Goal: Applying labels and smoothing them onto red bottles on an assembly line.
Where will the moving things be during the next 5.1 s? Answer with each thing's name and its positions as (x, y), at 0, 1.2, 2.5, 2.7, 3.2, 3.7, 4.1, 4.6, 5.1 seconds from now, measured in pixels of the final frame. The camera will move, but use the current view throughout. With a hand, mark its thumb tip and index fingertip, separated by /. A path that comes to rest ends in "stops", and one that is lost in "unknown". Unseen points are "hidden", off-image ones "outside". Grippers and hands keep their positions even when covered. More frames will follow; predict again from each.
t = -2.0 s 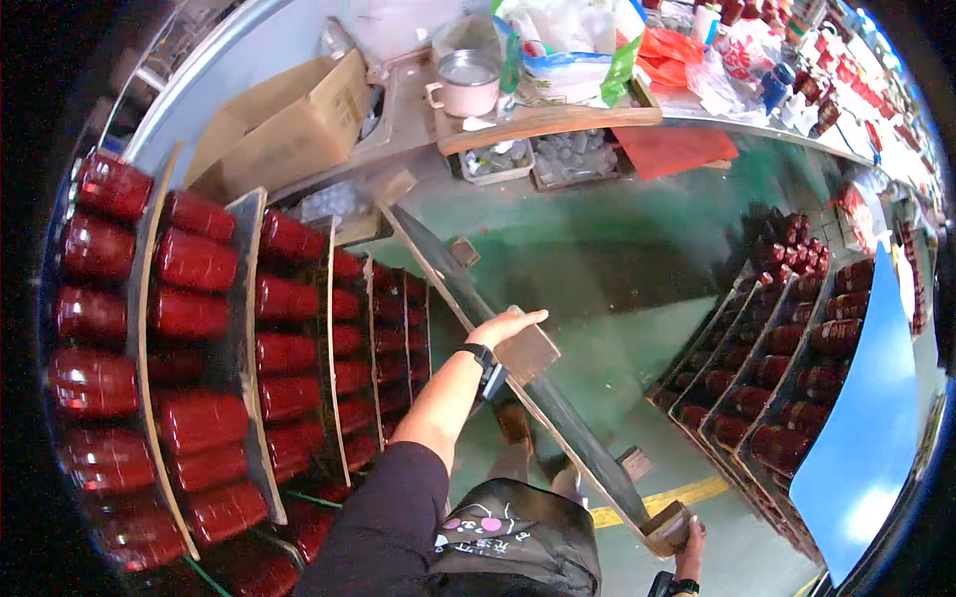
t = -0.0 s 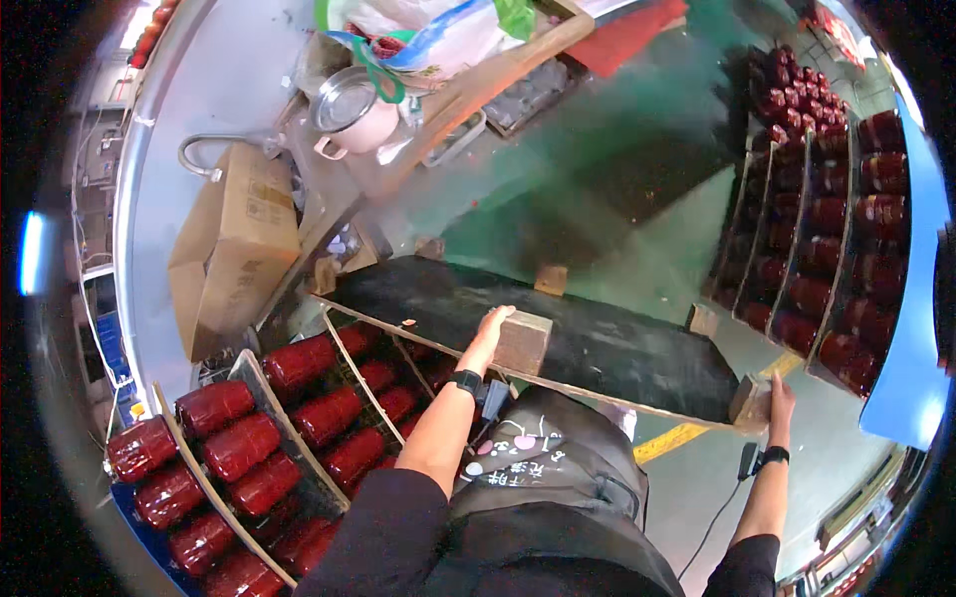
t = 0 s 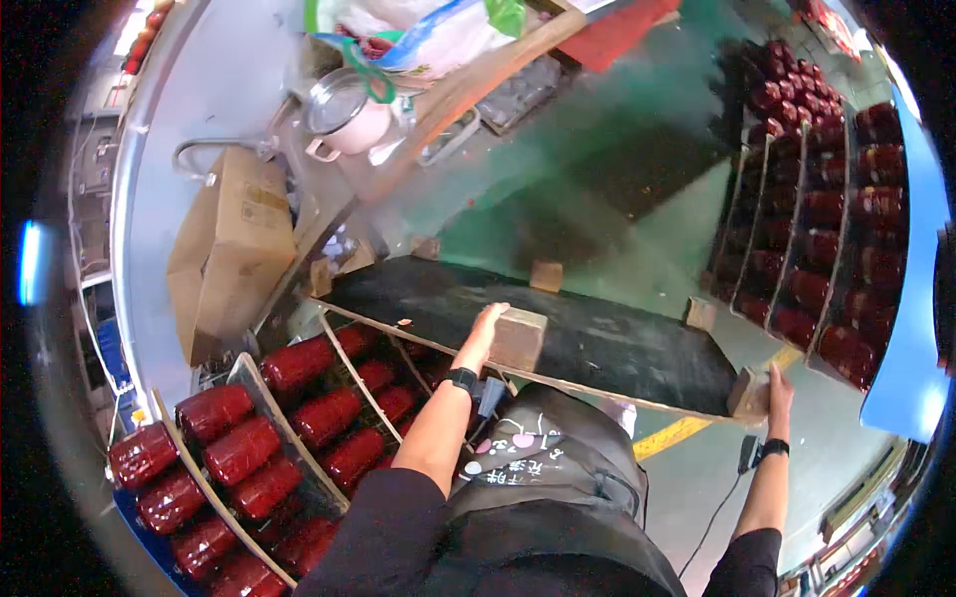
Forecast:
long dark wooden board with block feet: (530, 328) (526, 279) (454, 219) (423, 236) (370, 264) (375, 262) (390, 266) (420, 263) (379, 277)
left hand: (502, 304)/(510, 311) (474, 249)/(484, 255) (471, 230)/(446, 230) (468, 237)/(443, 236) (463, 223)/(454, 215) (452, 234)/(438, 228) (422, 263)/(411, 267) (425, 256)/(429, 259) (366, 279)/(379, 278)
right hand: (772, 365)/(768, 373) (774, 241)/(793, 240) (584, 102)/(576, 116) (585, 93)/(569, 107) (579, 106)/(572, 109) (580, 109)/(575, 114) (572, 106)/(556, 116) (600, 118)/(588, 131) (534, 155)/(522, 162)

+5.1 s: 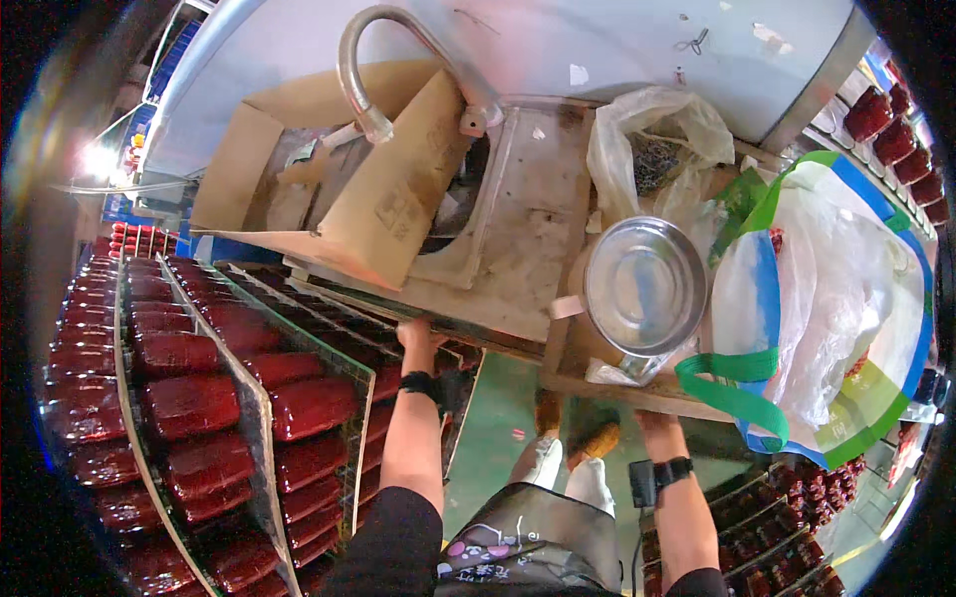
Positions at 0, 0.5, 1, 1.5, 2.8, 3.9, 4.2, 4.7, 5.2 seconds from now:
long dark wooden board with block feet: (441, 322) (431, 311) (395, 310) hidden (460, 312) (379, 301) (377, 304) (366, 307) (353, 301)
left hand: (426, 306)/(438, 312) (447, 314)/(459, 304) (462, 319)/(446, 321) (479, 339)/(483, 335) (523, 317)/(529, 315) (406, 304)/(396, 301) (425, 310)/(407, 310) (413, 319)/(398, 313) (409, 323)/(396, 324)
right hand: (658, 366)/(644, 354) (656, 379)/(645, 368) (661, 372)/(642, 363) (670, 400)/(654, 394) (759, 391)/(754, 378) (534, 333)/(540, 327) (518, 339)/(529, 335) (484, 347)/(502, 348) (460, 348)/(478, 352)

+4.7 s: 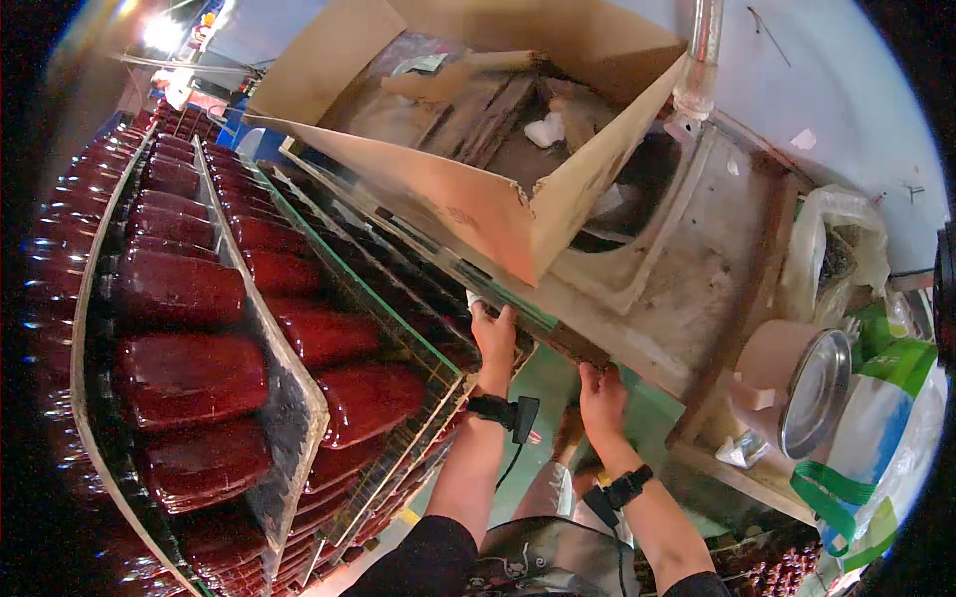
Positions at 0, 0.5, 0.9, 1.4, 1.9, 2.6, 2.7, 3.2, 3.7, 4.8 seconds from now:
long dark wooden board with block feet: (456, 269) (442, 257) (430, 249) (424, 238) (401, 229) (394, 251) (532, 286) (532, 286) (532, 286) hidden
left hand: (511, 304)/(493, 289) (507, 307)/(486, 301) (496, 305)/(490, 312) (513, 323)/(526, 333) (487, 320)/(495, 326) (522, 369)/(518, 366) (535, 385)/(532, 378) (446, 515)/(458, 510) (491, 588)/(485, 583) (545, 571)/(543, 571)
right hand: (588, 365)/(603, 370) (559, 356)/(573, 364) (542, 353)/(556, 362) (528, 331)/(544, 337) (503, 330)/(523, 336) (515, 357)/(514, 366) (540, 367)/(535, 374) (668, 505)/(669, 505) (656, 477)/(660, 477) (590, 403)/(595, 384)

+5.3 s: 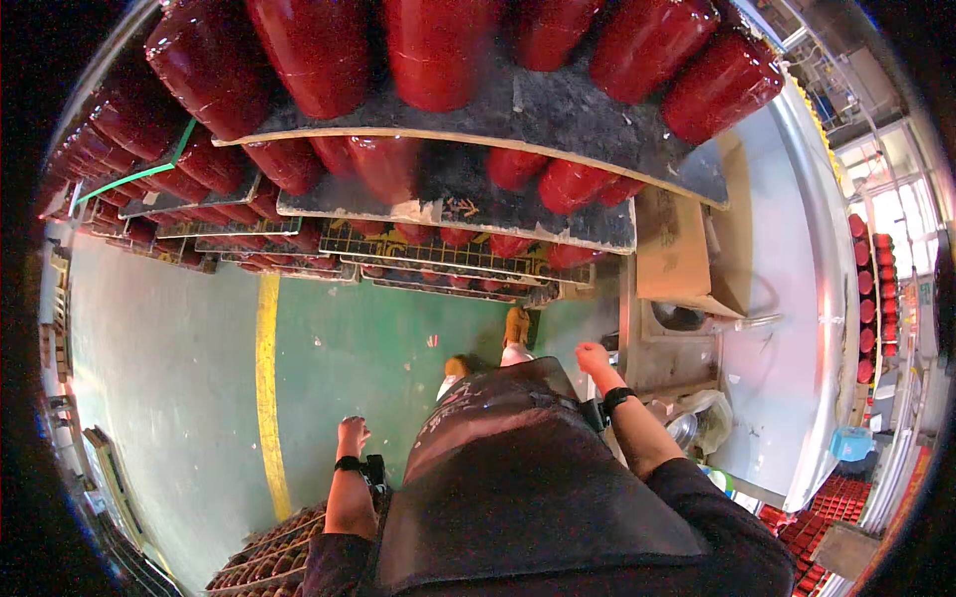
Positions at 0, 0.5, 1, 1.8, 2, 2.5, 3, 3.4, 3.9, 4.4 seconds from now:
long dark wooden board with block feet: hidden hidden hidden (603, 156) (576, 146) (576, 156) hidden hidden hidden hidden
left hand: (375, 425)/(372, 423) (363, 410)/(362, 412) (379, 354)/(376, 350) (379, 379)/(376, 379) (367, 414)/(364, 414) (380, 432)/(379, 414) (395, 424)/(394, 413) (377, 431)/(377, 431) (313, 458)/(322, 462) (284, 490)/(292, 489)
right hand: (579, 346)/(580, 348) (587, 350)/(589, 351) (578, 362)/(579, 363) (579, 264)/(571, 275) (569, 260)/(559, 275) (574, 271)/(560, 286) (579, 326)/(574, 323) (459, 301)/(464, 298) (346, 255)/(349, 256) (184, 333)/(187, 331)

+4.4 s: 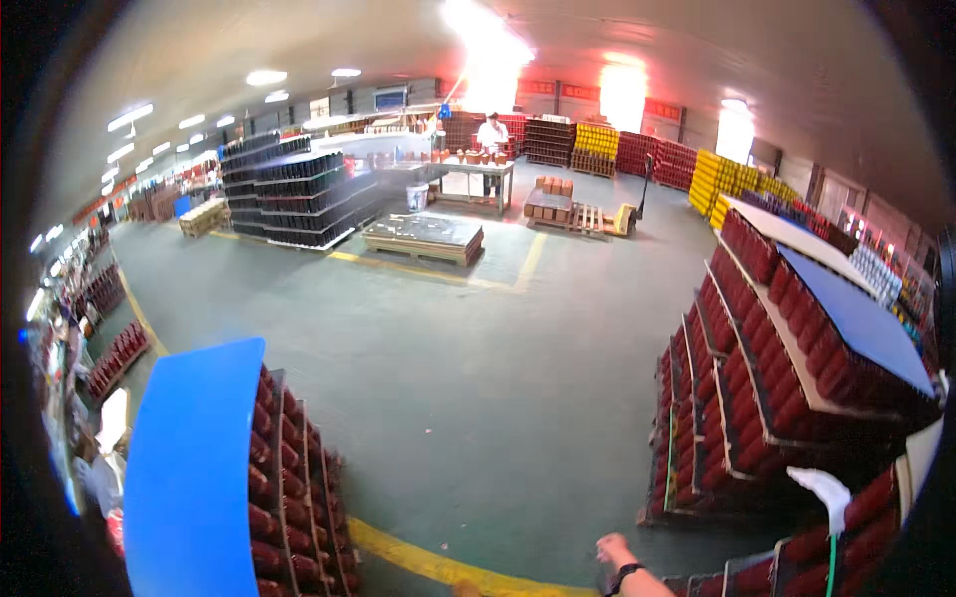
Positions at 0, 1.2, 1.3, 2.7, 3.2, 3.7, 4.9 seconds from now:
left hand: outside (336, 347)/(336, 353) (326, 329)/(327, 334) (225, 364)/(227, 367) (176, 392)/(179, 395) (154, 410)/(157, 411) (120, 506)/(123, 508)
right hand: (593, 544)/(595, 547) (461, 304)/(460, 305) (449, 300)/(448, 301) (221, 291)/(223, 290) (165, 336)/(167, 336) (122, 364)/(124, 364) (101, 466)/(100, 467)

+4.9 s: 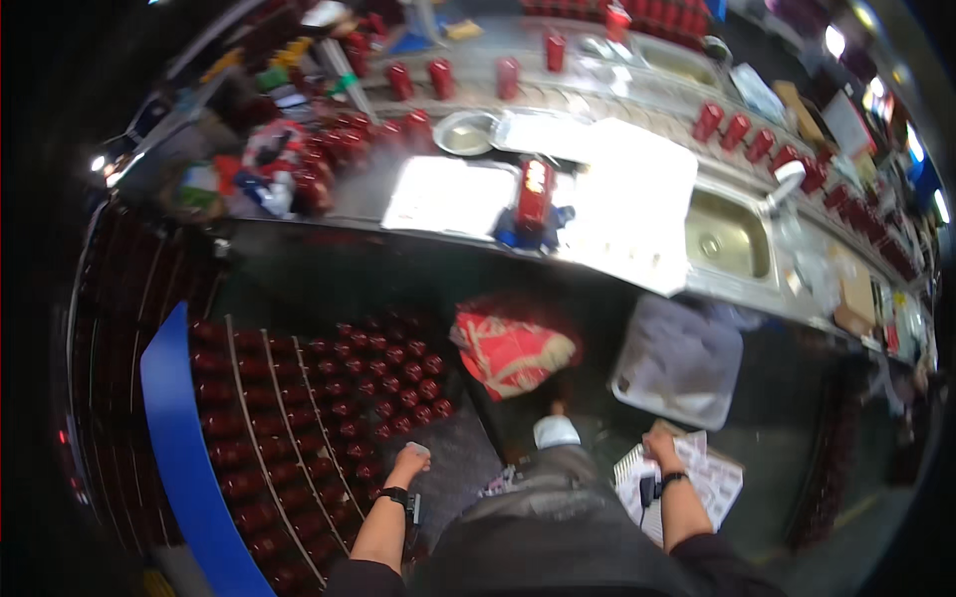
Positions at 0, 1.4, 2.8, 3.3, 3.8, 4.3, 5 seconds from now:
small blue squeegee: hidden (574, 214) (574, 214) (574, 214) (595, 217) (595, 209) (605, 233)
left hand: (425, 452)/(423, 453) (443, 322)/(438, 326) (553, 269)/(553, 265) (475, 268)/(472, 257) (441, 242)/(447, 238) (449, 235)/(452, 232) (477, 233)/(482, 230)
right hand: (642, 445)/(645, 440) (595, 336)/(600, 340) (552, 339)/(556, 343) (613, 324)/(628, 327) (593, 226)/(594, 209) (593, 215)/(595, 202) (612, 209)/(607, 218)

